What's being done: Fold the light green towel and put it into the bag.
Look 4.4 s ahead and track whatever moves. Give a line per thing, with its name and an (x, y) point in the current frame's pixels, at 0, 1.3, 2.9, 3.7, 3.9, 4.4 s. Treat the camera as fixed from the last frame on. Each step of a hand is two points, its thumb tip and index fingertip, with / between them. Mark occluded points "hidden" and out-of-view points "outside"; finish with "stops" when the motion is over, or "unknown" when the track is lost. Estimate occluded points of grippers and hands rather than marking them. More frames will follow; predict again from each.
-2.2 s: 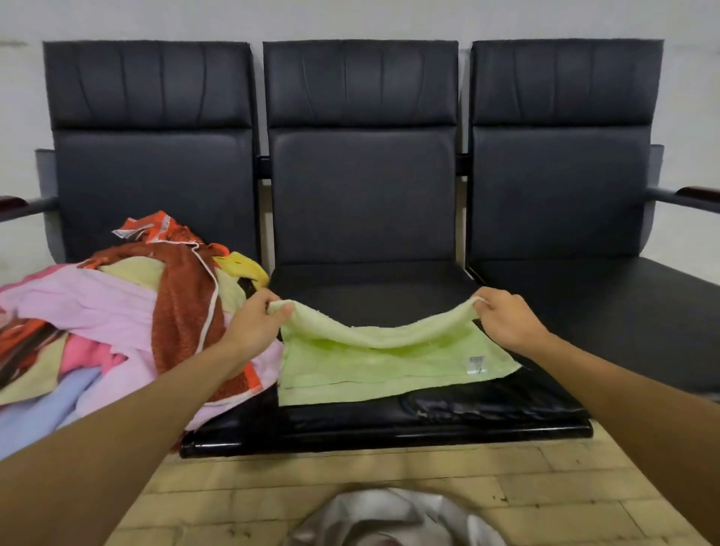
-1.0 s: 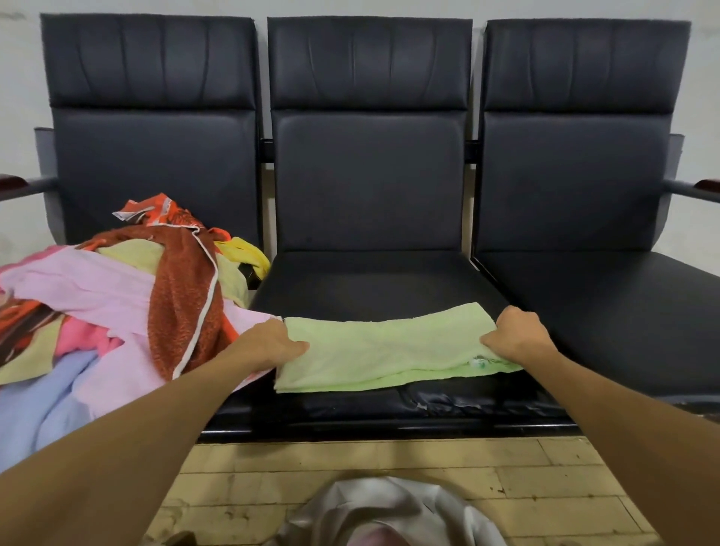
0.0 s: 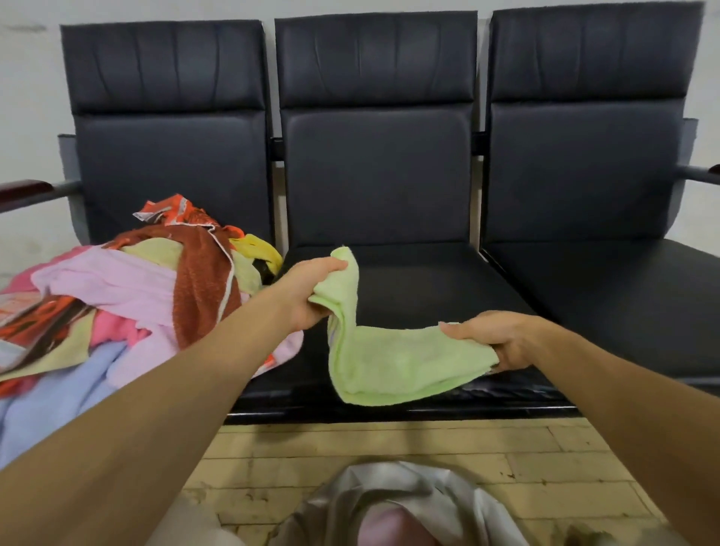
light green striped towel: (388, 360) (374, 326) outside outside outside outside
white bag: (396, 507) (396, 507) outside outside stops
left hand: (348, 266)/(348, 273) (332, 312)/(343, 321) (425, 514)/(435, 492) (433, 455)/(441, 453) (434, 457)/(443, 457) (438, 468)/(441, 452)
right hand: (437, 332)/(443, 345) (383, 279)/(378, 278) outside outside outside/(462, 527) outside

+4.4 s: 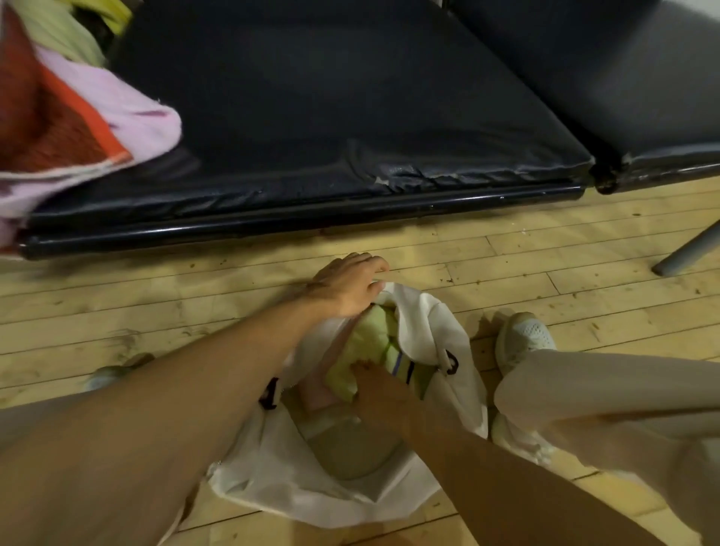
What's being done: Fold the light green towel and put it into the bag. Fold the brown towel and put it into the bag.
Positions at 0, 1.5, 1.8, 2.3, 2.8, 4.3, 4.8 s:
brown towel with orange leaf pattern: (47, 118) (28, 46) (132, 16) (299, 128) (354, 175) (323, 211) (329, 200)
white bag: (354, 411) (339, 346) stops
left hand: (385, 278)/(388, 264) outside outside (255, 39)/(263, 28) (318, 146)/(334, 129) (181, 131)/(144, 124) outside
right hand: (354, 391)/(355, 365) outside outside (414, 30)/(398, 10) (445, 89)/(436, 99) (422, 115)/(433, 105) (449, 46)/(447, 71)

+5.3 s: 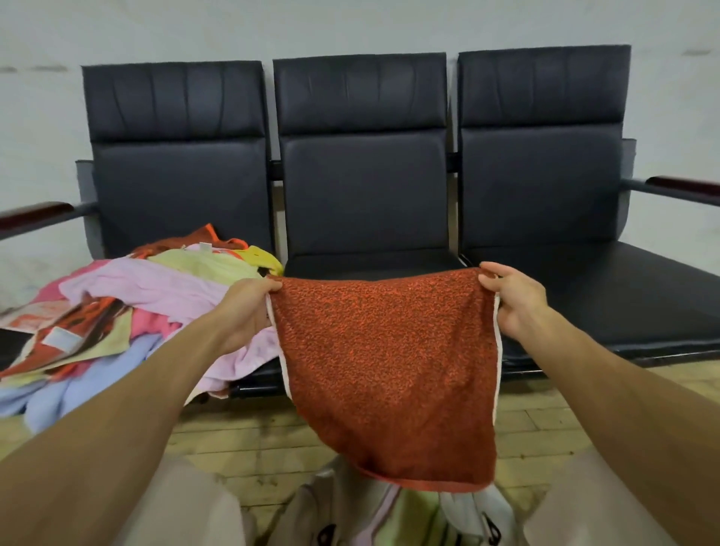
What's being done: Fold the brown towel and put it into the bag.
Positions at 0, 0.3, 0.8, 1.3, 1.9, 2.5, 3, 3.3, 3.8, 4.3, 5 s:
brown towel with orange leaf pattern: (388, 371) (383, 389) (392, 398) (387, 409) (375, 440) (381, 352) (410, 393) (391, 380) (390, 380) (385, 376) (383, 368)
left hand: (281, 282)/(293, 286) (266, 280)/(271, 277) (306, 339)/(307, 333) (311, 318)/(323, 330) (321, 280)/(330, 290) (267, 282)/(268, 283) (296, 303)/(300, 307) (280, 286)/(284, 295) (279, 286)/(287, 273) (266, 283)/(281, 278) (275, 254)/(284, 253)
right hand: (477, 283)/(474, 268) (484, 279)/(463, 278) (467, 305)/(466, 292) (439, 313)/(435, 323) (428, 308)/(414, 313) (486, 264)/(484, 273) (498, 263)/(492, 273) (494, 272)/(492, 282) (496, 277)/(492, 283) (496, 266)/(486, 271) (504, 277)/(487, 265)

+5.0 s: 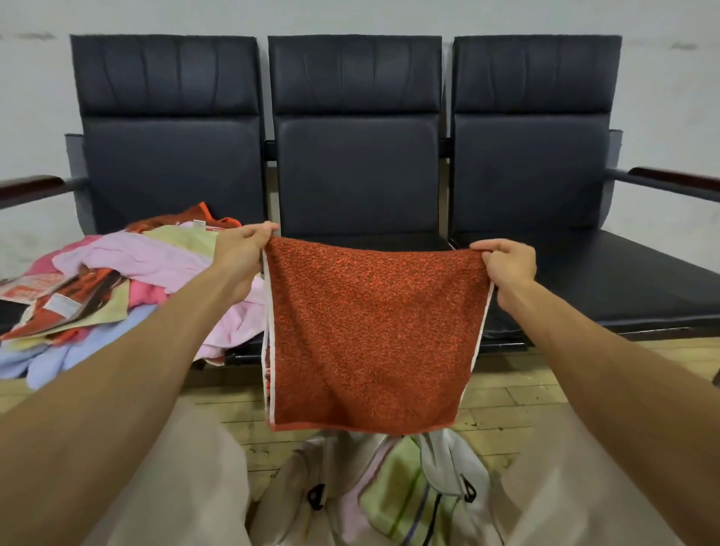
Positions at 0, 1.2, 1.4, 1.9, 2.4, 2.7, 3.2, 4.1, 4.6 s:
brown towel with orange leaf pattern: (371, 338) (371, 332) (382, 319) (382, 303) (372, 296) (374, 302) (373, 308) (358, 302) (365, 316)
left hand: (271, 227)/(278, 228) (268, 238)/(274, 250) (286, 223)/(286, 230) (301, 221)/(302, 224) (296, 252)/(297, 256) (290, 269)/(294, 274) (288, 294)/(288, 306) (274, 289)/(274, 295) (303, 250)/(299, 259)
right hand: (487, 256)/(472, 244) (471, 235)/(467, 231) (474, 221)/(464, 220) (449, 224)/(441, 224) (454, 255)/(443, 256) (462, 265)/(453, 275) (452, 299)/(456, 309) (431, 276)/(446, 268) (427, 295)/(421, 302)

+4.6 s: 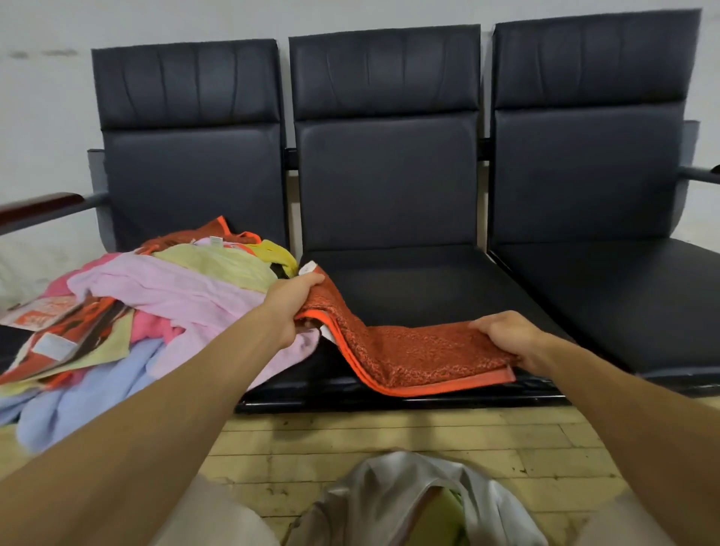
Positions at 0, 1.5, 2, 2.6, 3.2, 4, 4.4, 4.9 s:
brown towel with orange leaf pattern: (399, 355) (401, 295) (418, 373) outside outside outside outside outside
left hand: (327, 278)/(321, 287) (379, 292)/(389, 303) (393, 355)/(384, 356) outside outside outside outside outside
right hand: (474, 328)/(467, 336) (433, 257)/(421, 252) (446, 343)/(437, 345) outside outside outside outside outside

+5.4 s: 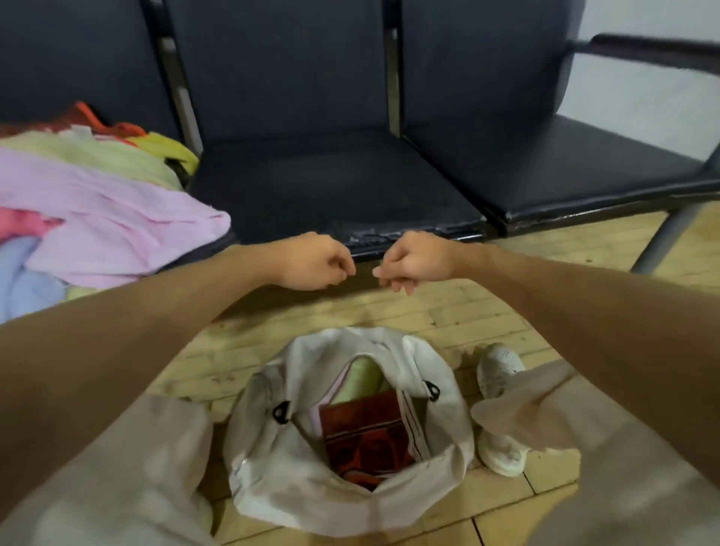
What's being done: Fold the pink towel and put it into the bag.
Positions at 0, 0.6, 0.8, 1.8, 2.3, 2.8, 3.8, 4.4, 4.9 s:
light pink towel: (118, 214) (118, 214) (135, 219) (310, 194) (348, 217) (357, 241) (312, 253) (331, 258) (312, 268)
left hand: (345, 272)/(356, 275) (102, 192)/(104, 182) (81, 217)/(85, 194) (284, 194)/(286, 179) (326, 208)/(346, 182) (324, 213)/(342, 209) (280, 224)/(277, 189) (291, 214)/(272, 222) (257, 223)/(235, 212)
right hand: (370, 271)/(384, 287) (213, 187)/(209, 187) (166, 215)/(194, 193) unknown

